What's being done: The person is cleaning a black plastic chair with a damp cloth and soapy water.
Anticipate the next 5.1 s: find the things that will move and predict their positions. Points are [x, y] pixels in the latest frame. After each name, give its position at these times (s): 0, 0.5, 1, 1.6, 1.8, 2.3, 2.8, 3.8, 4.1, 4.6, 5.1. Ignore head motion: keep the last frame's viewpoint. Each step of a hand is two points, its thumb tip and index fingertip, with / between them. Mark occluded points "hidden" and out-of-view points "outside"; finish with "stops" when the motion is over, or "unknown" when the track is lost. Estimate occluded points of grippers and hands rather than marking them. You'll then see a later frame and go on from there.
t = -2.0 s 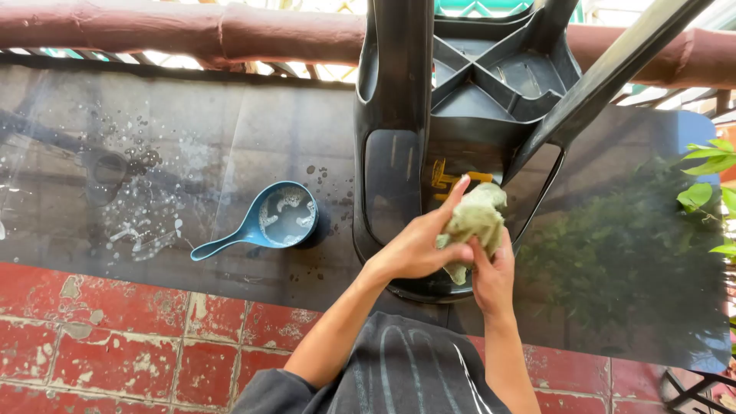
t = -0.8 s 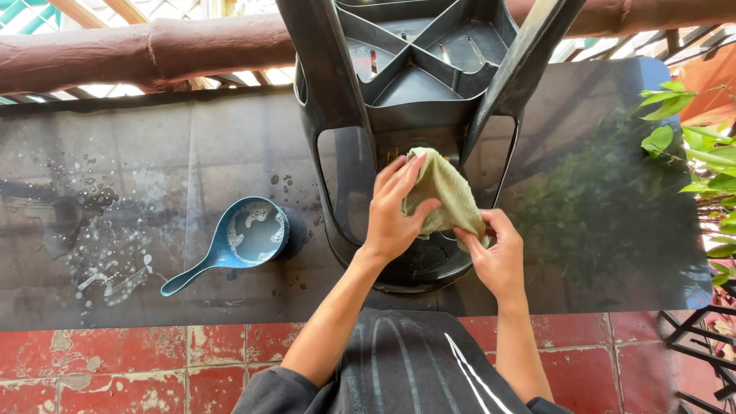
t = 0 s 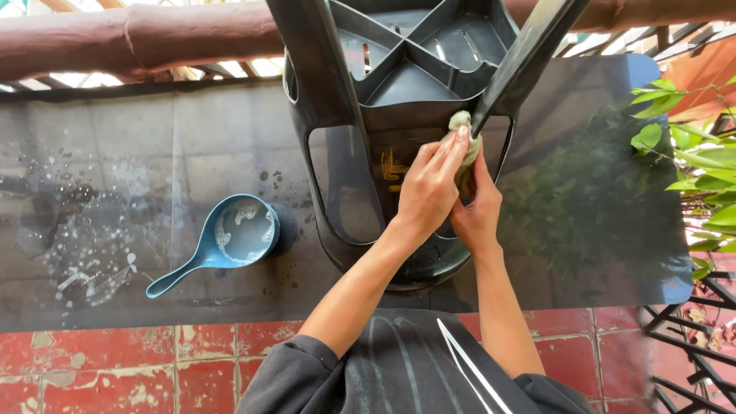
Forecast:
light green cloth: [466, 140] [472, 104] [445, 162] [342, 135] [333, 134] [329, 129] [359, 184] [396, 150] [421, 123] [401, 211] [371, 129]
left hand: [452, 166]/[464, 130] [454, 120]/[460, 89] [430, 195]/[446, 161] [322, 145]/[300, 116] [335, 148]/[331, 126] [326, 147]/[322, 123] [346, 202]/[345, 183] [394, 181]/[382, 142] [422, 154]/[422, 102] [389, 234]/[399, 206] [368, 159]/[360, 120]
right hand: [446, 183]/[475, 141] [478, 140]/[498, 113] [420, 209]/[446, 172] [381, 149]/[381, 130] [354, 163]/[344, 116] [350, 154]/[346, 116] [370, 204]/[361, 184] [399, 182]/[409, 160] [410, 188]/[433, 173] [399, 241]/[410, 225] [380, 178]/[379, 145]

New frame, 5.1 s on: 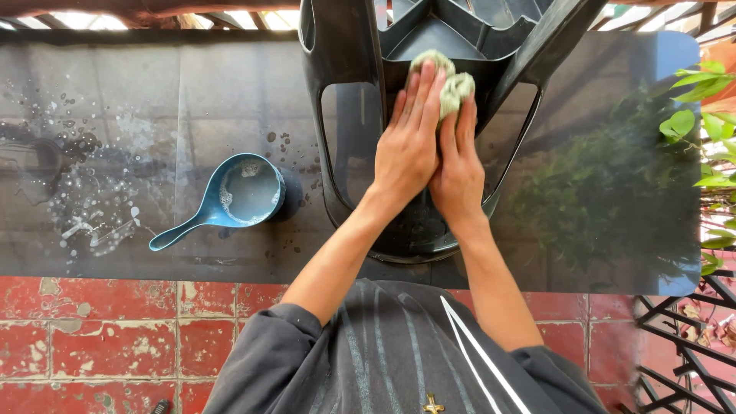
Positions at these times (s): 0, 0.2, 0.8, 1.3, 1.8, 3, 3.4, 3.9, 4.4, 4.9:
light green cloth: [445, 84] [436, 172] [445, 109] [462, 232] [490, 175] [355, 237] [372, 239] [423, 212] [445, 245] [435, 278]
left hand: [436, 117]/[438, 73] [427, 197]/[434, 167] [434, 139]/[438, 99] [446, 246]/[465, 229] [479, 207]/[493, 182] [343, 241]/[344, 227] [355, 256]/[366, 240] [408, 222]/[424, 203] [432, 266]/[447, 246] [424, 297]/[428, 272]
right hand: [442, 141]/[453, 102] [426, 209]/[439, 188] [444, 146]/[456, 120] [455, 250]/[471, 233] [490, 202]/[503, 180] [364, 245]/[351, 230] [378, 254]/[372, 236] [427, 230]/[432, 210] [456, 260]/[453, 242] [443, 300]/[438, 280]

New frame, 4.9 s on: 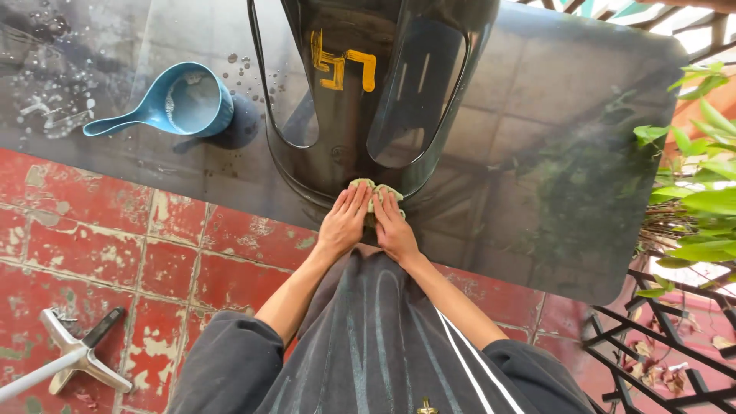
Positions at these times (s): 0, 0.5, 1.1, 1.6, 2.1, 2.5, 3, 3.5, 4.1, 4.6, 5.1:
light green cloth: [375, 195] [427, 187] [459, 149] [455, 157] [499, 42] [491, 64] outside outside outside outside [531, 33]
left hand: [361, 214]/[369, 188] [417, 204]/[429, 180] [456, 155]/[470, 132] [442, 176]/[457, 152] [487, 80]/[500, 47] [477, 90]/[494, 67] [528, 25]/outside [518, 57]/[533, 13] [543, 36]/[559, 13] [509, 76]/[530, 52] [506, 74]/[502, 44]
right hand: [380, 220]/[375, 196] [430, 201]/[441, 181] [465, 148]/[469, 135] [456, 160]/[458, 146] [499, 57]/[502, 39] [492, 92]/[507, 71] [508, 25]/[518, 7] [527, 27]/[542, 3] outside outside [511, 52]/[524, 30]

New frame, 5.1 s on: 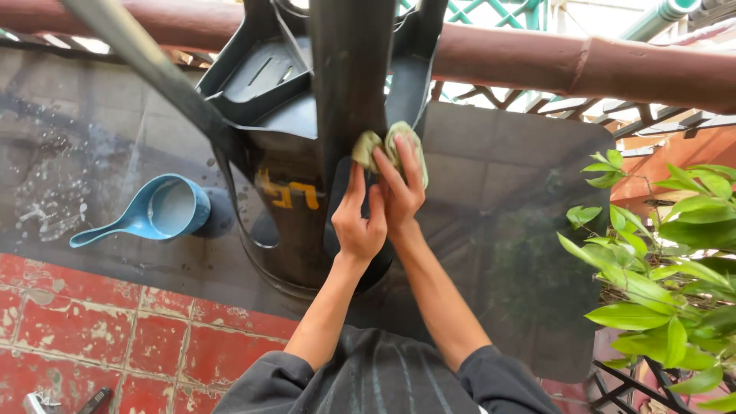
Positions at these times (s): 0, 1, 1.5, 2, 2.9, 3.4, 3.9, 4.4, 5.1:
light green cloth: [391, 149] [363, 139] outside outside outside outside outside [330, 121] [312, 189]
left hand: [372, 188]/[362, 162] [372, 164]/[370, 131] [396, 19]/outside outside outside outside outside [343, 144]/[347, 122] [317, 208]/[309, 193]
right hand: [381, 164]/[380, 149] [386, 162]/[390, 144] [422, 28]/outside outside outside outside outside [352, 143]/[357, 121] [329, 209]/[331, 205]

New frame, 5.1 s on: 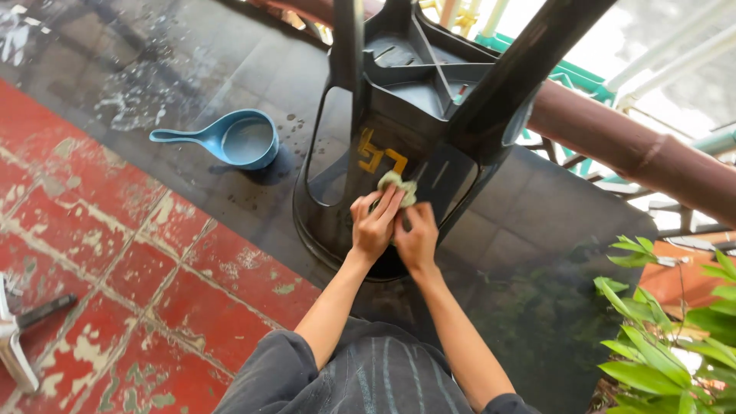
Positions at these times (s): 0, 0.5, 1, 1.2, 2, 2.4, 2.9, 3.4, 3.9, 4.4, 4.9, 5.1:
light green cloth: [398, 189] [319, 196] [338, 111] [323, 136] [272, 177] [269, 194] [236, 201] [225, 190] [235, 187] [292, 195] [289, 219] [287, 176]
blue plastic water dipper: [244, 139] [244, 139] [244, 139] [244, 139] [244, 139] [244, 139] [213, 129] [234, 131] [254, 127] stops
left hand: [395, 207]/[398, 191] [314, 210]/[304, 192] [342, 124]/[349, 100] [312, 151]/[318, 125] [267, 187]/[265, 173] [259, 184]/[263, 175] [230, 176]/[224, 160] [223, 159]/[222, 148] [236, 175]/[245, 166] [282, 202]/[296, 185] [282, 216]/[287, 205] [286, 170]/[288, 160]
right hand: [402, 212]/[406, 209] [326, 219]/[320, 203] [334, 146]/[336, 123] [314, 169]/[315, 153] [260, 204]/[258, 182] [267, 216]/[263, 195] [247, 196]/[260, 172] [239, 185]/[249, 164] [248, 181]/[250, 168] [290, 217]/[292, 203] [287, 231]/[294, 218] [287, 192]/[287, 176]

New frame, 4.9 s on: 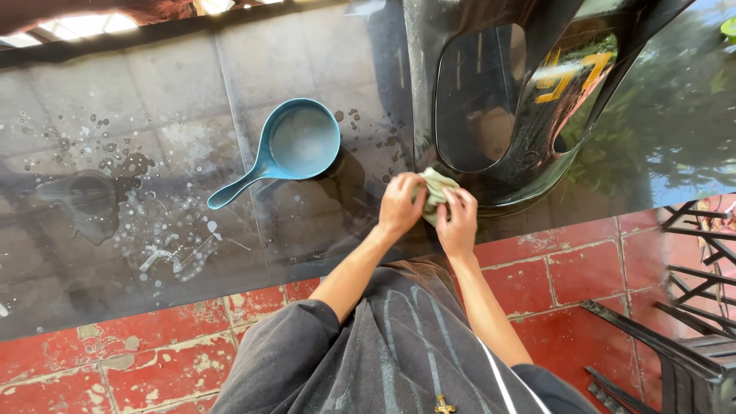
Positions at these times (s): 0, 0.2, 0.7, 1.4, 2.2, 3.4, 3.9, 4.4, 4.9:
light green cloth: [437, 193] [411, 156] [457, 202] [415, 112] [431, 6] outside outside outside outside
left hand: [426, 196]/[425, 183] [400, 152]/[397, 140] [465, 223]/[466, 201] [405, 136]/[399, 105] [439, 30]/outside outside outside outside [456, 15]/outside
right hand: [442, 204]/[444, 188] [422, 170]/[417, 154] [476, 218]/[479, 204] [427, 141]/[415, 118] [443, 64]/[446, 31] [410, 7]/outside outside outside [470, 64]/[468, 4]

